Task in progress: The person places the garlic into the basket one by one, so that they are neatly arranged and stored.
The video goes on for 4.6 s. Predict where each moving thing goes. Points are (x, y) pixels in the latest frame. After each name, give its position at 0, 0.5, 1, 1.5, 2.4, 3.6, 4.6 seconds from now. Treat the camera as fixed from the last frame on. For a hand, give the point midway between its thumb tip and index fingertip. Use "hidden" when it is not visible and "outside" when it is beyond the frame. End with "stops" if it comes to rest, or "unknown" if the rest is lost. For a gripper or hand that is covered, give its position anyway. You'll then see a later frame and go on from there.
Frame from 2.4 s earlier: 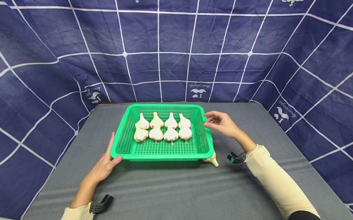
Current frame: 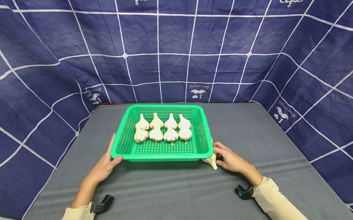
white garlic bulb: (211, 161) (211, 161) (212, 162) (214, 166) (216, 165) (208, 149) (199, 127)
right hand: (209, 159) (210, 161) (211, 163) (214, 169) (216, 169) (208, 154) (200, 128)

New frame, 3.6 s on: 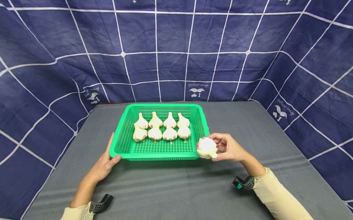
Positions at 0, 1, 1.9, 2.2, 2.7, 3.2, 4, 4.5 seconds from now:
white garlic bulb: (207, 148) (198, 126) (189, 126) (186, 126) (180, 122) (172, 119) (159, 118) (152, 119)
right hand: (207, 152) (198, 127) (189, 125) (186, 125) (181, 120) (172, 118) (159, 114) (152, 116)

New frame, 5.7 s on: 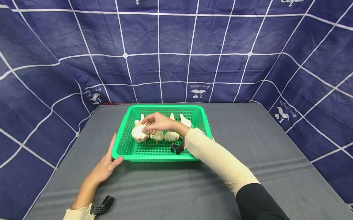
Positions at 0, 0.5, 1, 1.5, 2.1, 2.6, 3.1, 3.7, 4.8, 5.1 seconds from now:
white garlic bulb: (140, 132) (137, 139) (138, 146) stops
right hand: (138, 129) (135, 137) (136, 144) (136, 148) (138, 141) (137, 138) (141, 138) (144, 136) (157, 125) (160, 123)

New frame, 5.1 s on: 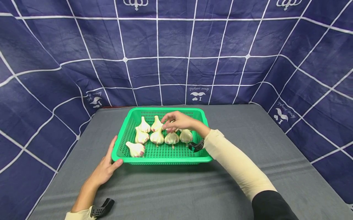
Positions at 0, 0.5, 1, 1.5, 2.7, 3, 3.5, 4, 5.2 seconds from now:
right hand: (160, 126) (166, 122) (173, 119) (181, 116) (200, 114) (205, 115) (211, 122) (210, 134) (209, 146)

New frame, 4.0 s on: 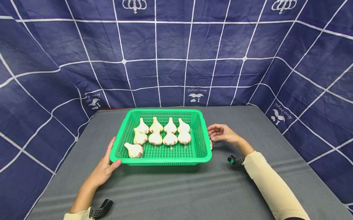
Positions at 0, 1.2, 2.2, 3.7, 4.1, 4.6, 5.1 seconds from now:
white garlic bulb: (211, 145) (211, 145) (213, 145) (219, 129) (216, 127) (212, 124) (207, 124)
right hand: (208, 135) (207, 146) (211, 147) (220, 131) (217, 129) (212, 127) (207, 126)

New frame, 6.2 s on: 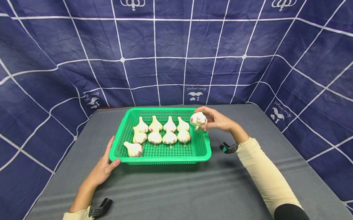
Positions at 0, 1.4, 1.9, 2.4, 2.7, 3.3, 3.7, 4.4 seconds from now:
white garlic bulb: (198, 120) (181, 117) (174, 118) (167, 121) (165, 124) (160, 132) (155, 137) (149, 142)
right hand: (197, 121) (179, 113) (171, 121) (165, 125) (160, 127) (158, 136) (153, 140) (146, 144)

